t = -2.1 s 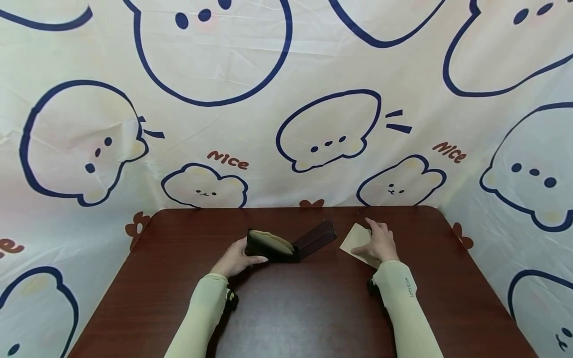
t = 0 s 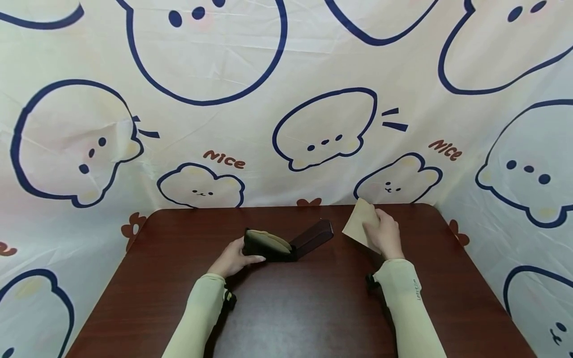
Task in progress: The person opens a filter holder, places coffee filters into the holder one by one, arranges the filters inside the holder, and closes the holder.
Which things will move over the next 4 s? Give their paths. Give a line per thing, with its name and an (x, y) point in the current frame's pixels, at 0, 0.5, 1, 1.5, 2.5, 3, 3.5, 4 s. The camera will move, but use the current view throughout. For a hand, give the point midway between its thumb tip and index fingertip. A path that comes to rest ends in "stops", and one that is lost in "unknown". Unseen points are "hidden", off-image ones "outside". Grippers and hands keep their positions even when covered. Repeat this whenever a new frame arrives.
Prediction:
brown paper coffee filter: (360, 223) (355, 209) (346, 203) (336, 204) (293, 215) (272, 225) (265, 234) (262, 238)
dark filter holder with hinged lid: (278, 249) (277, 249) (277, 248) (277, 249) (276, 250) (273, 251) (268, 251) (266, 250)
right hand: (362, 218) (358, 208) (349, 199) (338, 200) (294, 216) (273, 226) (264, 233) (262, 239)

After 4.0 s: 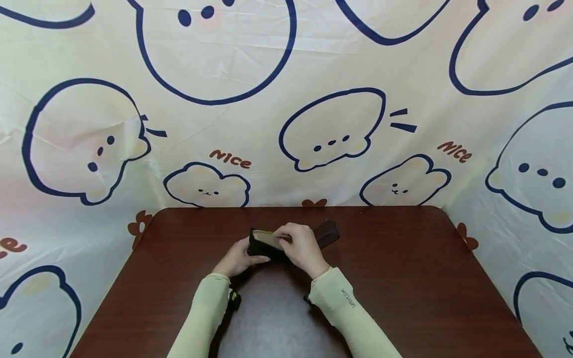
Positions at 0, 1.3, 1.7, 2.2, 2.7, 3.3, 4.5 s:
right hand: (268, 239) (265, 243) (267, 243) (271, 243) (272, 241) (274, 239) (313, 219)

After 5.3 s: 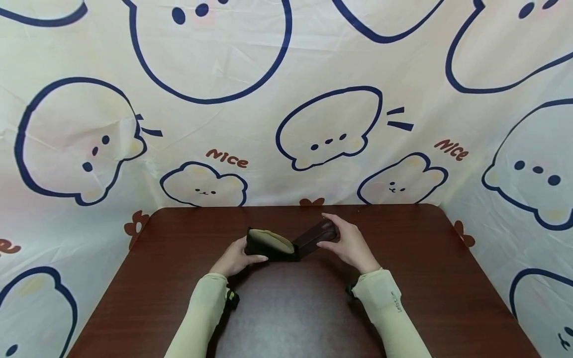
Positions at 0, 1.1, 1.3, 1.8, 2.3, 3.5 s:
dark filter holder with hinged lid: (279, 249) (277, 247) (275, 248) (271, 245) (264, 243) (262, 241)
right hand: (315, 228) (288, 230) (284, 233) (271, 235) (263, 236) (257, 238)

